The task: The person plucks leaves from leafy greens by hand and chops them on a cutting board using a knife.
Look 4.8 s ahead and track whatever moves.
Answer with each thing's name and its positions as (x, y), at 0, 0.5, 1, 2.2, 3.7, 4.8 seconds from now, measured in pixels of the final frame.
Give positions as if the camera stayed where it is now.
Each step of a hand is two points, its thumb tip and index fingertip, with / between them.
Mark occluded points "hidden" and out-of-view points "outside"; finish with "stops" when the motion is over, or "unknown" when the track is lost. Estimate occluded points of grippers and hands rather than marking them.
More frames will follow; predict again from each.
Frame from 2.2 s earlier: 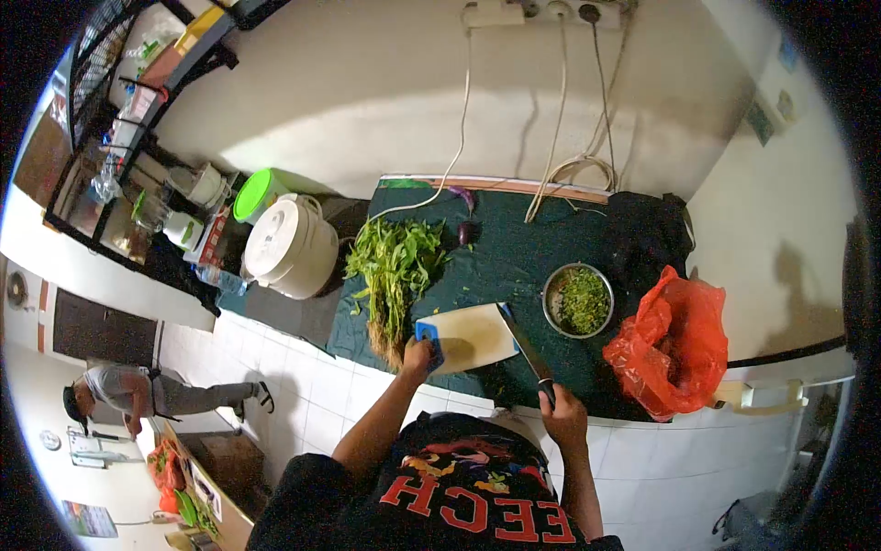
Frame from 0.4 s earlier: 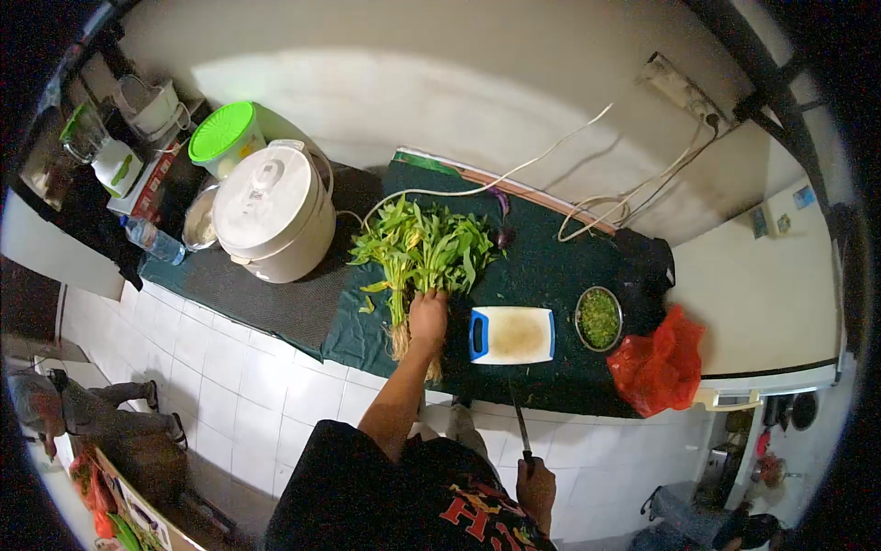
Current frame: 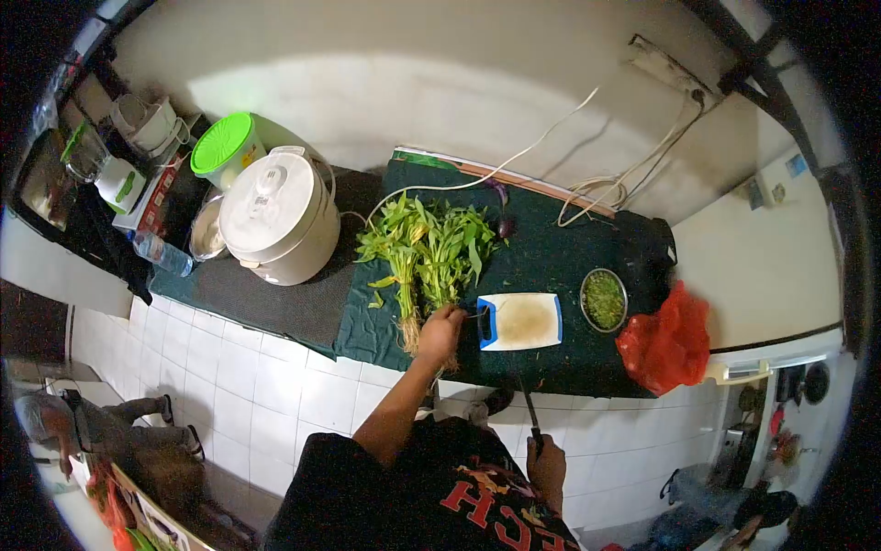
black-handled kitchen knife: (531, 415) (536, 402) (584, 355) (730, 338) hidden (786, 345)
small green stem sprig: (469, 317) (483, 313) (515, 347) (610, 334) (634, 306) (617, 297)
left hand: (460, 321)/(463, 315) (478, 327)/(480, 318) (513, 354)/(512, 346) (601, 335)/(596, 332) (623, 316)/(618, 304) (618, 294)/(612, 286)
right hand: (532, 440)/(538, 445) (531, 436)/(538, 437) (556, 379)/(567, 367) (629, 340)/(624, 330) (649, 311)/(648, 300) (678, 279)/(675, 277)

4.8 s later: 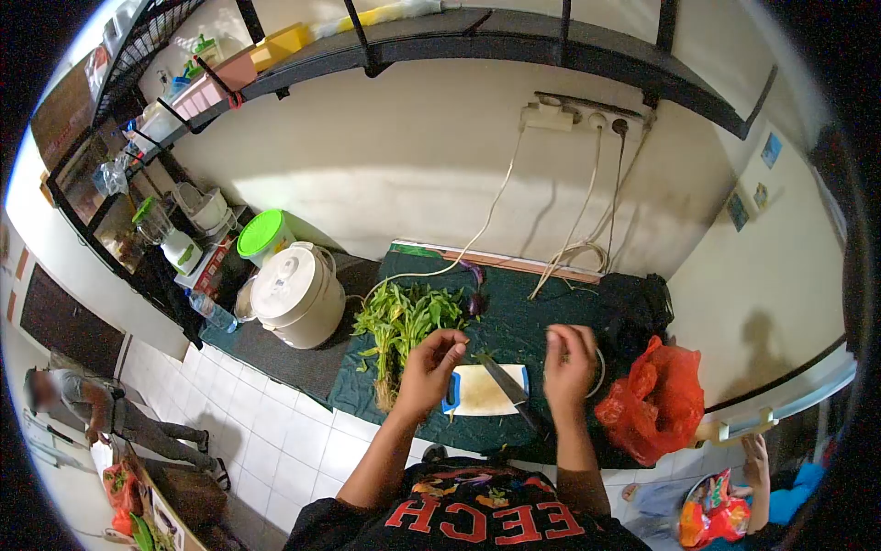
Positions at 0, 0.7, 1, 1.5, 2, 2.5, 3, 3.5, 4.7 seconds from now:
small green stem sprig: (469, 353) (468, 345) (458, 366) (451, 366) (467, 376) (472, 375) (465, 370) (456, 369) (417, 370)
left hand: (466, 350)/(466, 343) (463, 348)/(460, 340) (460, 368)/(456, 353) (444, 376)/(448, 368) (453, 359)/(465, 360) (453, 354)/(469, 356) (453, 353)/(463, 367) (454, 367)/(456, 368) (410, 378)/(413, 368)
right hand: (558, 333)/(557, 331) (571, 366)/(571, 357) (474, 368)/(470, 355) (469, 371)/(471, 366) (475, 385)/(479, 381) (476, 389)/(479, 386) (483, 364)/(484, 353) (462, 365)/(462, 361) (433, 376)/(428, 366)

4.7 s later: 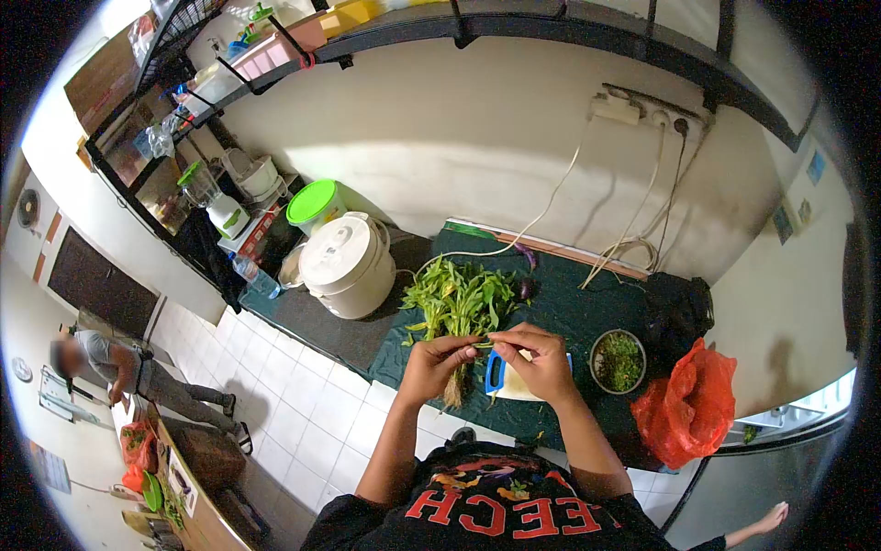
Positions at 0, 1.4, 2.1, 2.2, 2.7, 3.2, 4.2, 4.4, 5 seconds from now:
black-handled kitchen knife: hidden hidden hidden hidden (559, 368) (577, 370) (550, 379) (550, 376) (547, 363)
small green stem sprig: (483, 342) (476, 345) (481, 364) (487, 366) (519, 382) (544, 370) (539, 375) stops
left hand: (474, 350)/(477, 340) (475, 348)/(482, 348) (475, 373)/(476, 359) (482, 373)/(484, 364) (515, 388)/(520, 385) (544, 378)/(543, 375) (538, 382)/(542, 376) (536, 380)/(539, 374) (532, 387)/(536, 382)
right hand: (500, 348)/(495, 338) (484, 358)/(487, 336) (487, 367)/(492, 361) (492, 370)/(497, 366) (564, 416)/(577, 400) (567, 405)/(575, 400) (541, 413)/(550, 414) (541, 409)/(551, 410) (542, 397)/(553, 397)

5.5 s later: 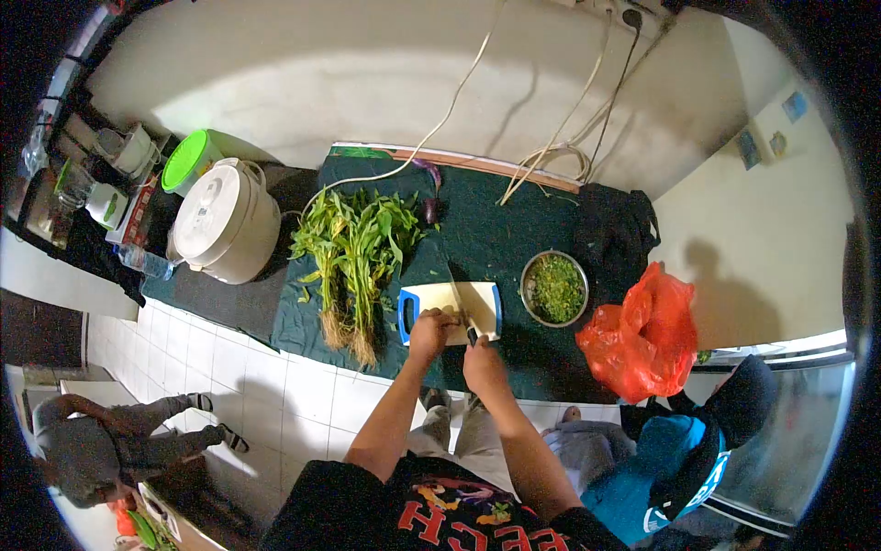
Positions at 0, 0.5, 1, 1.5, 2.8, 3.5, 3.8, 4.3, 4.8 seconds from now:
black-handled kitchen knife: (461, 309) (461, 318) (461, 316) (461, 326) (481, 349) (508, 352) (498, 356) (475, 352) (468, 336)
left hand: (452, 325)/(454, 319) (453, 329)/(450, 322) (450, 329)/(451, 320) (450, 326)/(448, 317) (415, 361)/(409, 346) (452, 319)/(454, 306) (440, 329)/(439, 325) (439, 336)/(440, 329) (404, 332)/(394, 318)
right hand: (469, 346)/(482, 342) (466, 350)/(479, 347) (466, 352)/(480, 348) (465, 359)/(479, 355) (485, 386)/(499, 381) (513, 394)/(527, 388) (510, 399)/(521, 394) (486, 388)/(500, 383) (483, 371)/(496, 366)

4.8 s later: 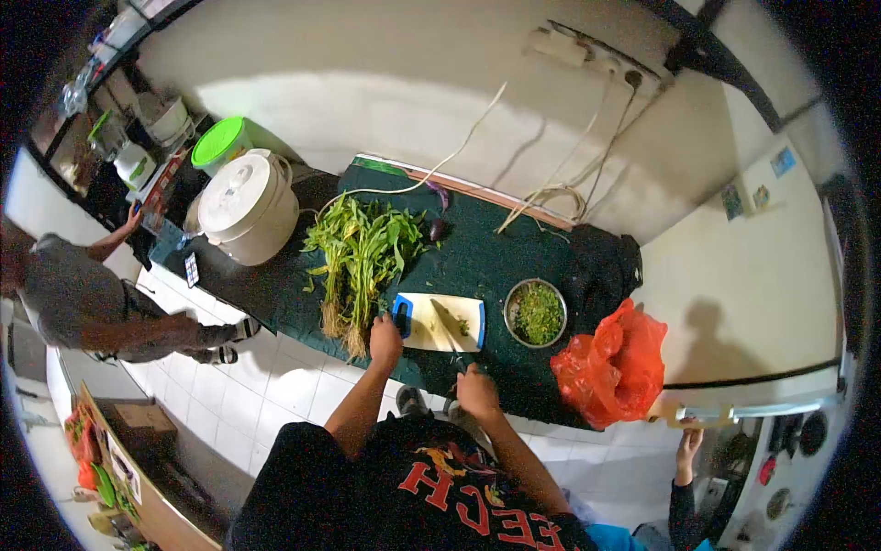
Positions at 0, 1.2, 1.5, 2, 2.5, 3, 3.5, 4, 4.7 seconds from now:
white cutting board with blue handle: (439, 322) (491, 308) (497, 308) (496, 312) (494, 313) (434, 336) stops
black-handled kitchen knife: (452, 342) (530, 335) (550, 325) (557, 324) (551, 313) (504, 332) (472, 319) (443, 314) (457, 315)
left hand: (395, 332)/(388, 318) (463, 317)/(463, 312) (471, 316)/(471, 311) (467, 317)/(468, 314) (463, 311)/(464, 312) (395, 340)/(394, 339) (359, 304)/(355, 297) (354, 303)/(352, 297) (373, 289)/(366, 283)
right hand: (460, 374)/(473, 372) (530, 374)/(537, 378) (552, 362)/(558, 365) (562, 360)/(568, 359) (555, 355)/(562, 349) (523, 373)/(529, 362) (485, 360)/(495, 348) (450, 358)/(462, 342) (467, 358)/(478, 345)

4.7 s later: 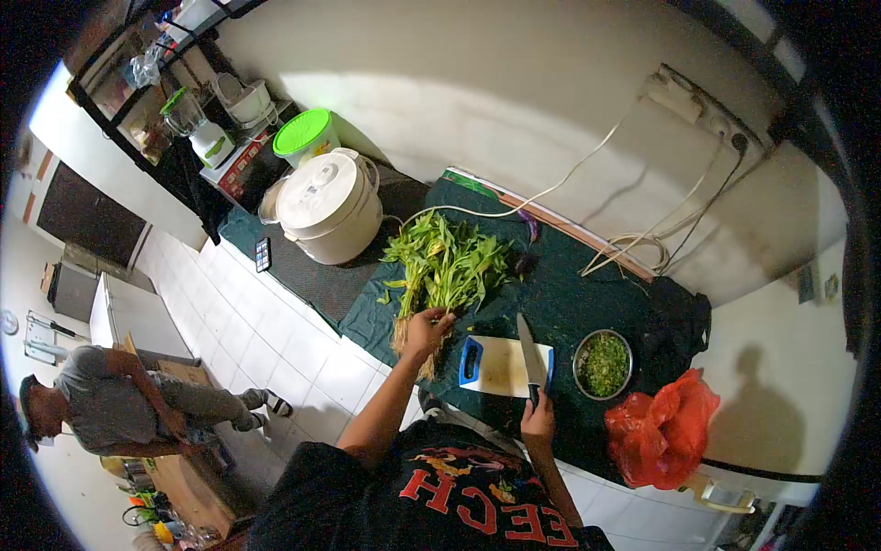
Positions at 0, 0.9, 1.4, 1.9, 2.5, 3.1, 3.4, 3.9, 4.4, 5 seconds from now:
black-handled kitchen knife: (529, 357) (539, 352) stops
single leafy green stalk: (449, 306) (521, 331) (506, 340) (518, 343) (509, 336) (538, 320) (547, 327) (539, 315) (548, 322) (549, 326)
left hand: (453, 320)/(446, 311) (496, 374)/(498, 364) (494, 364)/(499, 358) (512, 368)/(511, 365) (509, 359)/(507, 351) (522, 345)/(521, 341) (527, 340)/(526, 340) (523, 334)/(524, 328) (535, 340)/(536, 335) (535, 344)/(535, 343)
right hand: (529, 401)/(542, 389) (532, 330)/(529, 324) (507, 351)/(505, 346) (521, 365)/(520, 362) (544, 331)/(547, 333) (535, 335)/(535, 332) (540, 341)/(540, 338) (553, 311)/(552, 312) (550, 327)/(544, 327) (549, 342)/(553, 338)

